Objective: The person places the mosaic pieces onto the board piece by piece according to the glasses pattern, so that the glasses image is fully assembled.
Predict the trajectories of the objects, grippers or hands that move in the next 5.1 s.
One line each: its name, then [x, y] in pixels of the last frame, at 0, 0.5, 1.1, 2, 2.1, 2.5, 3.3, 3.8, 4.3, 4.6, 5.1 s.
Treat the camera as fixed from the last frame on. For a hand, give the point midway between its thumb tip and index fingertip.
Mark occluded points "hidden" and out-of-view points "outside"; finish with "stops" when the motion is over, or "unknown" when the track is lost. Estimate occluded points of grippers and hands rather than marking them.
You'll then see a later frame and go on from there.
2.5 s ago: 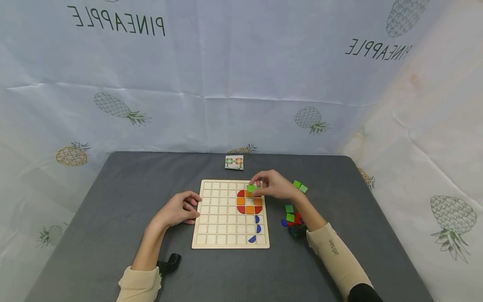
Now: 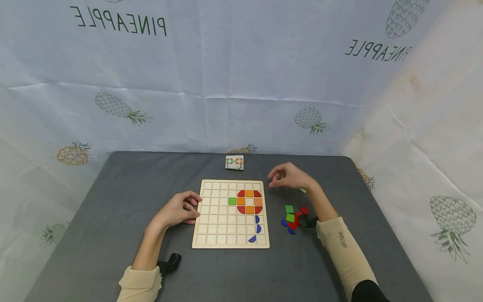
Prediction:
green square tile: hidden hidden [296, 184] [288, 181] [284, 181] [267, 180] [232, 193] [225, 200] stops
right hand: [270, 184] [291, 182] [298, 186] [289, 184] [286, 184] [268, 183] [233, 196] [224, 204] [224, 203] [226, 202] [238, 197]

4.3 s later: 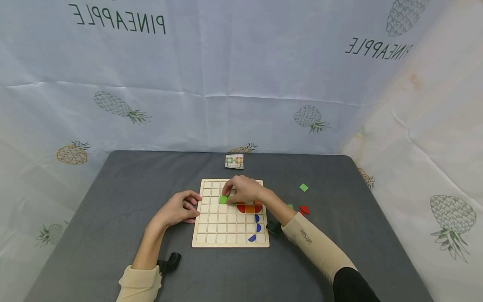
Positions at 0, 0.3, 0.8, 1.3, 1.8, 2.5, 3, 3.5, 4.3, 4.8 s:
red quarter-circle tile: [304, 210] [304, 210] [304, 210] [304, 210] [304, 210] [305, 209] [304, 209] [296, 202] [271, 193] [257, 191]
right hand: [224, 202] [226, 201] [237, 196] [264, 197] [290, 207] [306, 213] [306, 213] [298, 208] [270, 198] [256, 195]

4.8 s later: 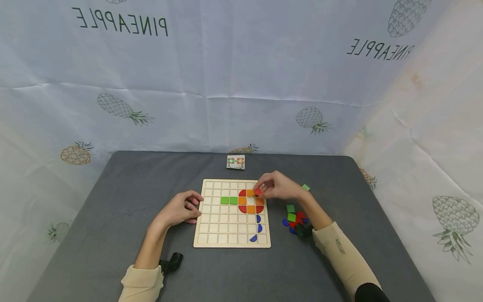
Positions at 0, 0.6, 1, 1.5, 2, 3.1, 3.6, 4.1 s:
red quarter-circle tile: [258, 192] [245, 186] [235, 186] [229, 188] [225, 192] stops
right hand: [257, 196] [243, 186] [233, 187] [226, 189] [222, 192] [247, 188] [278, 187] [299, 189]

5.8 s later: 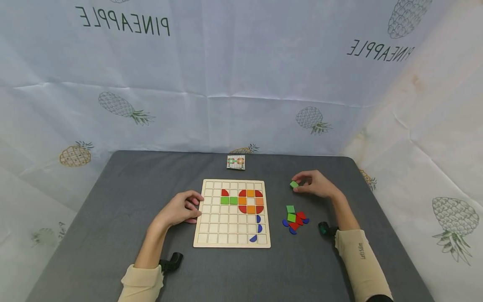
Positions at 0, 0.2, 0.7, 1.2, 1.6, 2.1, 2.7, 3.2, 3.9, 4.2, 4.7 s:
light green square tile: [294, 185] [285, 183] [261, 180] [236, 184] [221, 189] [217, 191] stops
right hand: [295, 188] [285, 187] [260, 182] [234, 187] [219, 193] [215, 194] [220, 197] [234, 191] [271, 196] [286, 204] [299, 215]

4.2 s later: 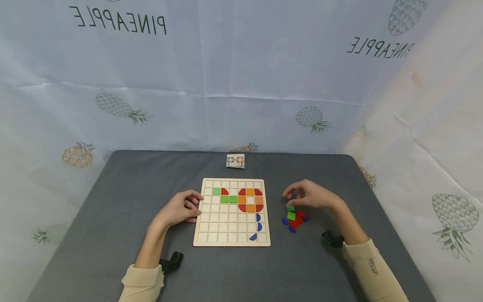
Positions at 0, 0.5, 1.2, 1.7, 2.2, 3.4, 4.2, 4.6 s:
red quarter-circle tile: [301, 214] [300, 213] [301, 206] [301, 207] [298, 205] [234, 186] [210, 192] [209, 193]
right hand: [287, 204] [300, 215] [302, 209] [304, 210] [301, 208] [236, 189] [211, 195] [207, 196]

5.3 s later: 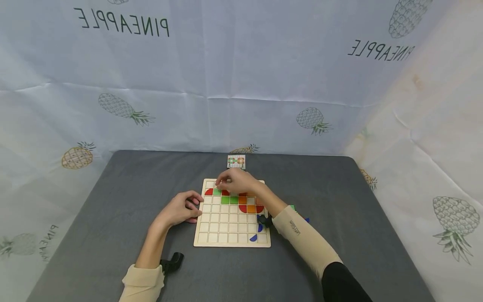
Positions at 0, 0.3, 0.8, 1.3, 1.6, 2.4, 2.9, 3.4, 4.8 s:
light green square tile: [293, 206] [293, 206] [293, 206] [293, 206] [293, 206] [290, 208] [287, 205] [262, 198] [208, 200]
right hand: [216, 188] [227, 192] [253, 194] [280, 206] [291, 210] [294, 212] [289, 210] [263, 203] [207, 203]

